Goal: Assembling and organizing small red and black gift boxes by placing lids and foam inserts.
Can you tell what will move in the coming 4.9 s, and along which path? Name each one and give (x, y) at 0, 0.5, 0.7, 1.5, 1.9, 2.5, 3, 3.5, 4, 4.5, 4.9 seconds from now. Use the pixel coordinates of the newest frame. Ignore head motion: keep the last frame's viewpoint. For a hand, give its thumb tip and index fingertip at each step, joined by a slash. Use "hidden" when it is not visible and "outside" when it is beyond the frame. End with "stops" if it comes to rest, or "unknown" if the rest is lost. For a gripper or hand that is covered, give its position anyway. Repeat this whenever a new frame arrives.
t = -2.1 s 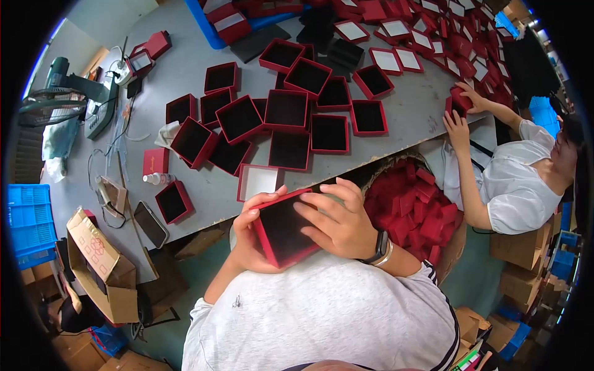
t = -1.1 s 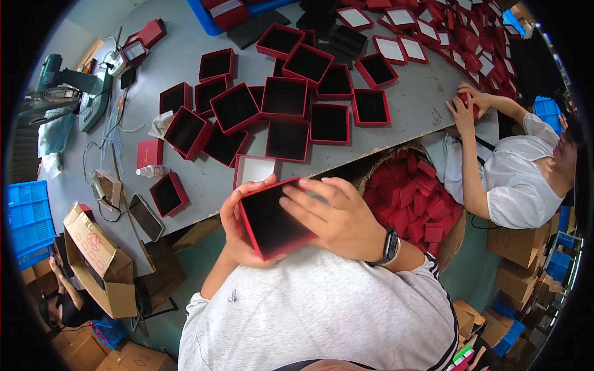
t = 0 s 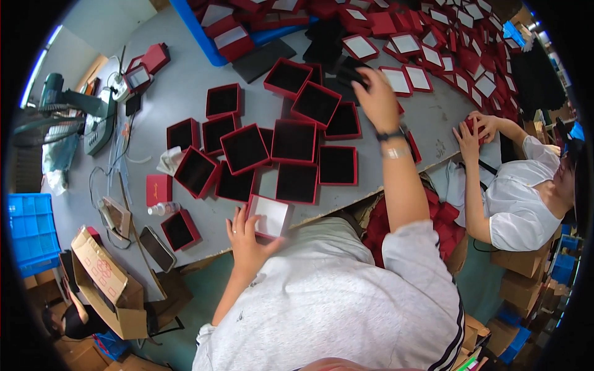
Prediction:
red box base: (268, 217) (254, 222) (246, 212) (310, 260) (317, 273) (327, 257) (322, 219) (313, 220) (327, 210) (323, 210) (422, 155)
black foam insert: hidden (326, 53) (353, 40) (317, 249) (315, 258) (324, 253) (319, 215) (311, 218) (325, 211) (323, 213) (422, 155)
black foam insert: hidden (326, 55) (354, 42) (323, 258) (326, 275) (355, 224) (354, 209) (346, 213) (362, 202) (356, 214) (443, 163)
left hand: (279, 240)/(256, 217) (268, 247)/(223, 219) (266, 239)/(211, 210) (308, 281)/(290, 215) (310, 286)/(309, 232) (329, 284)/(314, 273) (308, 235)/(299, 195) (290, 215)/(282, 190) (317, 230)/(295, 181) (310, 217)/(289, 176) (281, 223)/(278, 190)
right hand: (356, 86)/(361, 71) (323, 64)/(330, 42) (342, 48)/(353, 34) (324, 280)/(309, 265) (323, 291)/(317, 270) (328, 262)/(344, 208) (335, 234)/(353, 192) (329, 237)/(350, 195) (345, 220)/(362, 187) (345, 222)/(367, 196) (432, 157)/(448, 155)

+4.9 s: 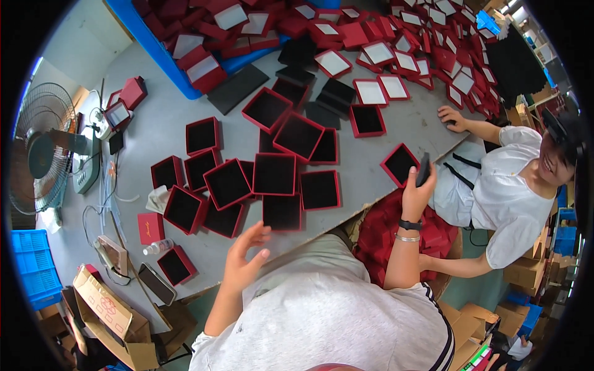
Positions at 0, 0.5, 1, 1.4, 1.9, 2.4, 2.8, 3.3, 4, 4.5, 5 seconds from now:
black foam insert: (423, 170) (227, 57) (259, 38) (255, 46) (244, 125) (259, 280) (255, 293) (241, 270) (298, 267) (293, 264) (290, 252)
red box base: hidden hidden hidden (268, 25) (239, 66) (214, 223) (214, 254) (223, 255) (296, 266) (293, 263) (290, 252)
red box base: hidden hidden hidden hidden (226, 87) (225, 254) (225, 279) (225, 270) (224, 257) stops
left hand: (268, 253)/(261, 222) (252, 247)/(250, 227) (244, 236)/(244, 218) (238, 232)/(237, 215) (218, 222)/(210, 204) (206, 240)/(199, 224) (202, 260)/(205, 257) (223, 274)/(207, 260) (292, 281)/(277, 246) (294, 283)/(264, 241) (280, 267)/(262, 237)
right hand: (411, 166)/(428, 161) (245, 47)/(232, 40) (273, 42)/(260, 26) (267, 39)/(259, 34) (252, 105)/(232, 102) (252, 259)/(240, 266) (249, 279)/(241, 284) (257, 262)/(232, 264) (306, 274)/(304, 233) (308, 256)/(304, 239) (302, 268)/(303, 224)

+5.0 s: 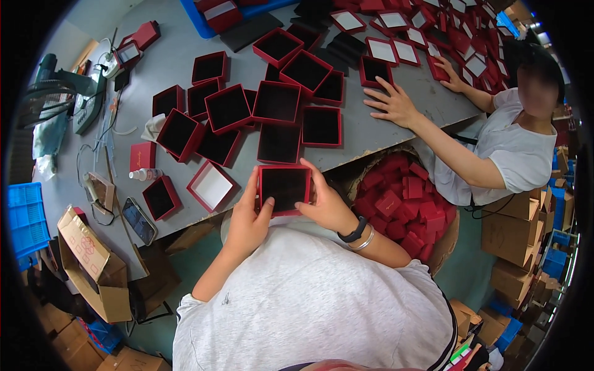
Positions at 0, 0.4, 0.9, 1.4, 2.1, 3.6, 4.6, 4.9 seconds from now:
black foam insert: (283, 189) (292, 190) (428, 90) (414, 85) (414, 85) (414, 85) hidden hidden
red box base: (283, 189) (292, 190) (428, 90) (414, 85) stops
red box base: (213, 187) (213, 187) (213, 187) (200, 185) (252, 144) (293, 205) (296, 219) (303, 213)
black foam insert: hidden hidden hidden (425, 66) (271, 165) (291, 203) (300, 217) (300, 211)
left hand: (270, 201)/(255, 165) (278, 207)/(268, 174) (217, 221)/(188, 187) (212, 223)/(167, 186) (258, 192)/(214, 127) (293, 237)/(275, 209) (302, 250)/(266, 201) (301, 250)/(260, 207)
right hand: (294, 207)/(301, 158) (310, 207)/(312, 159) (428, 102)/(432, 92) (408, 54)/(416, 47) (294, 147)/(262, 116) (313, 246)/(308, 188) (307, 260)/(286, 208) (325, 253)/(315, 212)

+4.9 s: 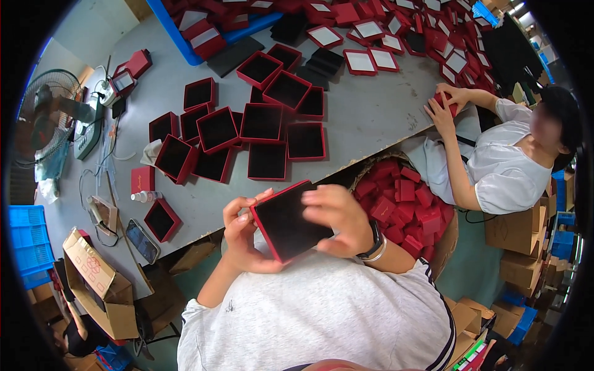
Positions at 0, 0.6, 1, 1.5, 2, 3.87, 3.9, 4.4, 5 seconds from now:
red box base: (291, 222) (297, 223) (293, 223) (294, 223) (287, 209) (381, 91) stops
black foam insert: (292, 222) (297, 224) (293, 225) (294, 223) (287, 209) (379, 90) stops
stack of black foam inserts: (289, 28) (289, 28) (289, 28) (289, 28) (289, 28) (289, 28) (289, 28) (289, 28) (304, 11)
left hand: (293, 257)/(248, 215) (298, 259)/(266, 210) (297, 261)/(259, 211) (294, 259)/(259, 201) (288, 250)/(253, 186) (244, 177)/(239, 161) (244, 178)/(239, 162) (232, 168)/(230, 156) (201, 59)/(199, 48)
right hand: (313, 256)/(298, 218) (299, 259)/(286, 228) (299, 258)/(286, 232) (303, 260)/(285, 223) (303, 254)/(280, 226) (348, 69)/(348, 68) (346, 65)/(346, 63) (272, 44)/(284, 19) (295, 13)/outside

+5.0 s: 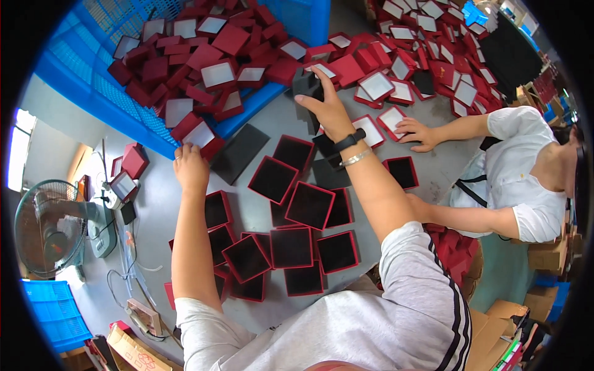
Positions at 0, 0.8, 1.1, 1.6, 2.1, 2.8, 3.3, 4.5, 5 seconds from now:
stack of black foam inserts: (308, 97) (349, 269) (328, 292) (300, 328) (319, 303) (302, 326) (300, 326) (281, 326) (284, 328)
red box base: (200, 139) (282, 318) (266, 319) (270, 340) (270, 340) (271, 336) (270, 328) (268, 316) (269, 315)
red box base: (211, 148) (300, 310) (284, 306) (283, 302) stops
black foam insert: hidden hidden hidden (282, 335) (252, 323) (264, 321) (265, 317) (263, 310) (264, 310)
left hand: (202, 160)/(196, 147) (282, 333)/(283, 332) (274, 331)/(275, 327) (288, 338)/(274, 311) (248, 323)/(226, 313) (279, 322)/(242, 314) (280, 319)/(252, 308) (262, 320)/(262, 298) (268, 320)/(265, 300)
right hand: (298, 100)/(309, 70) (384, 260)/(335, 248) (358, 290)/(308, 267) (306, 345)/(287, 323) (320, 322)/(306, 290) (310, 342)/(283, 322) (310, 341)/(282, 321) (297, 334)/(273, 319) (300, 332)/(276, 323)

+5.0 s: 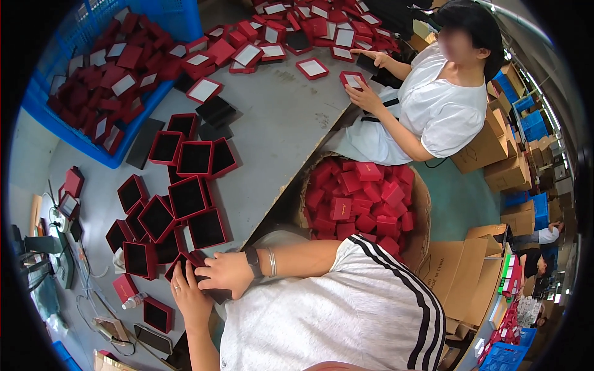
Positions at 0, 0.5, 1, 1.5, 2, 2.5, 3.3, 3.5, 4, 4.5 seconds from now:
stack of black foam inserts: (217, 292) (220, 288) (224, 284) (286, 150) (251, 216) (242, 236) (228, 281) (234, 282) (243, 283) (250, 289)
red box base: (185, 270) (187, 271) (185, 266) (285, 117) (295, 95) stops
red box base: (199, 259) (199, 259) (199, 259) (199, 259) (199, 259) (210, 258) (216, 287) (222, 286) (225, 286) (218, 280)
black foam insert: (184, 270) (186, 272) (184, 266) (286, 115) (295, 93) stops
left hand: (200, 288)/(187, 264) (201, 291)/(180, 275) (198, 299)/(172, 290) (221, 282)/(199, 262) (220, 263)/(194, 254) (228, 277)/(196, 257) (255, 300)/(215, 257) (261, 300)/(211, 258) (268, 303)/(219, 260) (249, 297)/(220, 269)
right hand: (234, 293)/(205, 286) (233, 287)/(212, 285) (239, 285)/(209, 277) (279, 160)/(285, 133) (250, 236)/(236, 192) (254, 258)/(219, 209) (246, 312)/(206, 270) (255, 314)/(210, 276) (265, 309)/(221, 281) (260, 303)/(221, 280)

